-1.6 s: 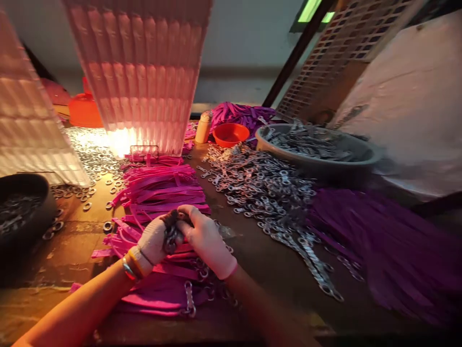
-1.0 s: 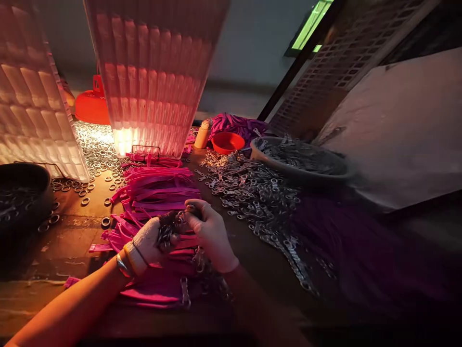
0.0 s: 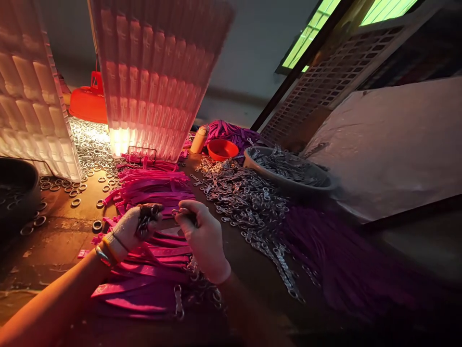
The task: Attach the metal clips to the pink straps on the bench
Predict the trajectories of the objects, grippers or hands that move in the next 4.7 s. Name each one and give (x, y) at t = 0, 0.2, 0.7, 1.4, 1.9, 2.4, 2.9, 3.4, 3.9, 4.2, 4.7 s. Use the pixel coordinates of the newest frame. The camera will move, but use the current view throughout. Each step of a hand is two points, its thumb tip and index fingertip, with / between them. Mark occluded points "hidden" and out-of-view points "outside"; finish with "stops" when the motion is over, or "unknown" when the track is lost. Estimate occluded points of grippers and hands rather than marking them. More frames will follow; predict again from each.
bunch of metal rings: (144, 225) (152, 237) (156, 245) (148, 224) (167, 223) (161, 247) (162, 245) (166, 246) (163, 235) (162, 239) (163, 248)
metal snap clip: (178, 213) (165, 223) (172, 226) (179, 221) (185, 217) (182, 232) (183, 230) (183, 237) hidden hidden hidden
pink strap: hidden hidden hidden (160, 193) (155, 198) (170, 236) (171, 239) (170, 247) hidden hidden hidden
metal snap clip: hidden hidden hidden hidden hidden hidden hidden hidden hidden (222, 207) (187, 224)
left hand: (157, 210)/(160, 210) (166, 219)/(164, 223) (173, 226)/(170, 236) (158, 203)/(163, 204) (181, 210)/(184, 210) (182, 228)/(176, 237) (181, 234)/(174, 244) (180, 236)/(176, 242) (176, 222)/(179, 219) (177, 224)/(182, 224) (178, 232)/(180, 233)
right hand: (179, 215)/(177, 207) (172, 222)/(163, 214) (177, 223)/(171, 225) (191, 197)/(190, 204) (188, 216)/(184, 224) (187, 238)/(179, 232) (184, 238)/(181, 224) (180, 246)/(186, 242) (222, 209)/(222, 206) (221, 209)/(218, 209) (185, 229)/(179, 217)

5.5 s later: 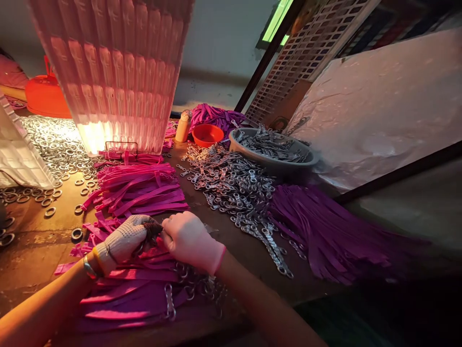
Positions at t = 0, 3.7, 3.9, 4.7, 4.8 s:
bunch of metal rings: (144, 244) hidden hidden (157, 238) (154, 238)
metal snap clip: (161, 230) (154, 244) hidden hidden hidden
pink strap: hidden (105, 236) (142, 231) hidden hidden
metal snap clip: hidden hidden hidden (182, 218) (167, 223)
right hand: (161, 233)/(166, 235) (137, 262)/(155, 250) (182, 230)/(185, 222) (185, 207)/(179, 206) (171, 221)/(163, 218)

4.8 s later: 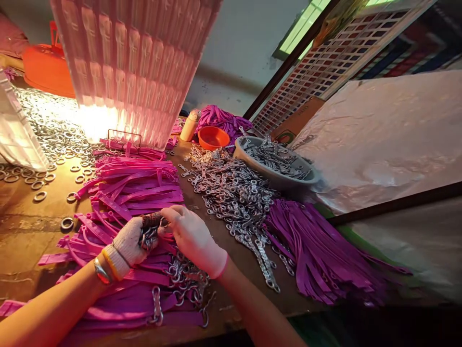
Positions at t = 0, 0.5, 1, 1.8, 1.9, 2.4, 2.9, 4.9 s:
bunch of metal rings: (149, 237) (149, 237) (153, 245) (142, 227) (142, 229) (147, 235) (130, 252) (92, 238)
metal snap clip: (165, 223) (164, 222) (171, 230) (175, 209) (176, 207) (164, 224) (155, 229) hidden
pink strap: hidden hidden hidden hidden (140, 206) (119, 218) (104, 229) hidden
left hand: (161, 220)/(169, 214) (157, 221)/(162, 215) (173, 234)/(170, 239) (145, 209)/(152, 212) (148, 211)/(152, 213) (163, 226)/(168, 224) (151, 229)/(144, 238) (114, 225)/(127, 212)
right hand: (170, 221)/(161, 217) (166, 219)/(160, 216) (178, 228)/(179, 236) unknown

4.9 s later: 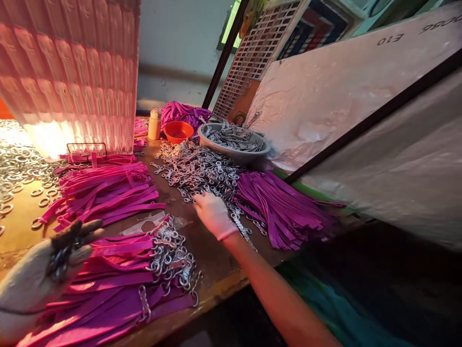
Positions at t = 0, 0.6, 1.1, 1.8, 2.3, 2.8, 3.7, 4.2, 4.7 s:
bunch of metal rings: (61, 261) (114, 254) (100, 271) (101, 278) (110, 252) (107, 241) (95, 292) (110, 274) (108, 266)
metal snap clip: (195, 200) (148, 221) (111, 239) (121, 256) (132, 227) (153, 206) (125, 249) (126, 248) (126, 243)
pink strap: hidden hidden hidden hidden hidden (125, 210) (73, 252) (69, 260) (73, 255)
left hand: (85, 242)/(98, 225) (132, 242)/(141, 225) (104, 241)/(118, 226) (124, 262)/(116, 266) (120, 229)/(124, 226) (127, 217)/(132, 210) (117, 250)/(114, 262) (121, 257)/(123, 264) (124, 252)/(120, 263)
right hand: (193, 205)/(193, 204) (157, 214)/(151, 210) (116, 236)/(110, 230) (126, 255)/(124, 266) (131, 227)/(131, 232) (152, 207)/(153, 215) (135, 252)/(126, 247) (139, 250)/(132, 250) (135, 250)/(125, 228)

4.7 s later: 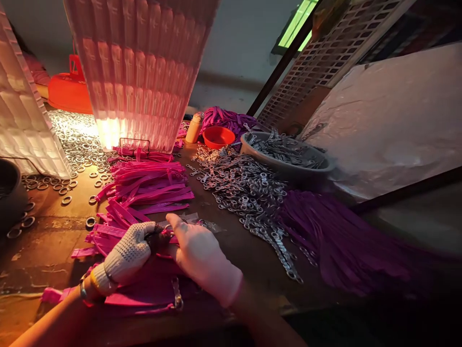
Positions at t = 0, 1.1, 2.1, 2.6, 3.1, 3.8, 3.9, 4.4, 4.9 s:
bunch of metal rings: (154, 245) (124, 229) (160, 225) (151, 241) (156, 240) (170, 207) (171, 218) (164, 238) (162, 241)
metal snap clip: hidden (235, 204) (173, 217) (174, 215) (171, 220) (184, 209) (182, 216) (178, 226) (175, 229)
pink strap: hidden hidden hidden hidden hidden (144, 197) (143, 207) (136, 222) (134, 227)
left hand: (169, 236)/(163, 245) (141, 211)/(147, 206) (171, 219)/(172, 209) (164, 218)/(165, 229) (167, 221)/(168, 219) (181, 207)/(184, 209) (184, 214)/(186, 219) (180, 227)/(175, 238) (170, 239)/(167, 245)
right hand: (175, 238)/(168, 216) (235, 209)/(233, 209) (171, 219)/(170, 214) (171, 217)/(171, 213) (172, 222)/(172, 232) (184, 215)/(181, 216) (186, 220)/(181, 220) (187, 233)/(179, 229) (176, 240)/(177, 230)

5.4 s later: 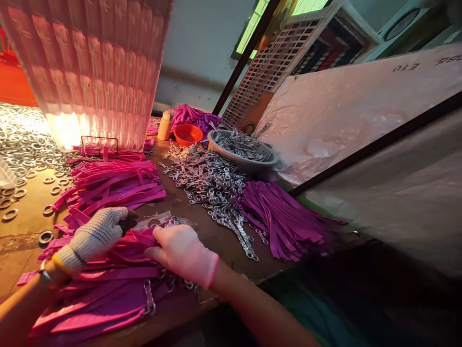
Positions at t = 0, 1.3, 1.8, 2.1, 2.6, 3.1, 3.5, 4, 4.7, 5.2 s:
bunch of metal rings: (125, 225) hidden hidden (91, 218) (115, 244) (118, 248) (120, 253) (115, 260) (128, 250) (118, 239)
metal snap clip: hidden hidden hidden hidden hidden (180, 209) (130, 233) (142, 223) (144, 242) (164, 197)
left hand: (133, 228)/(138, 228) (131, 210)/(132, 211) (132, 221)/(133, 211) (100, 206)/(109, 195) (124, 219)/(124, 220) (123, 221)/(136, 223) (131, 230)/(137, 226) (130, 226)/(133, 240) (142, 244)/(136, 255) (137, 216)/(135, 227)
right hand: (146, 246)/(159, 240) (165, 163)/(170, 161) (187, 194)/(187, 191) (186, 209)/(187, 206) (190, 214)/(188, 213) (181, 212)/(179, 211) (141, 238)/(127, 226) (140, 225)/(140, 216) (146, 244)/(148, 255) (162, 201)/(160, 209)

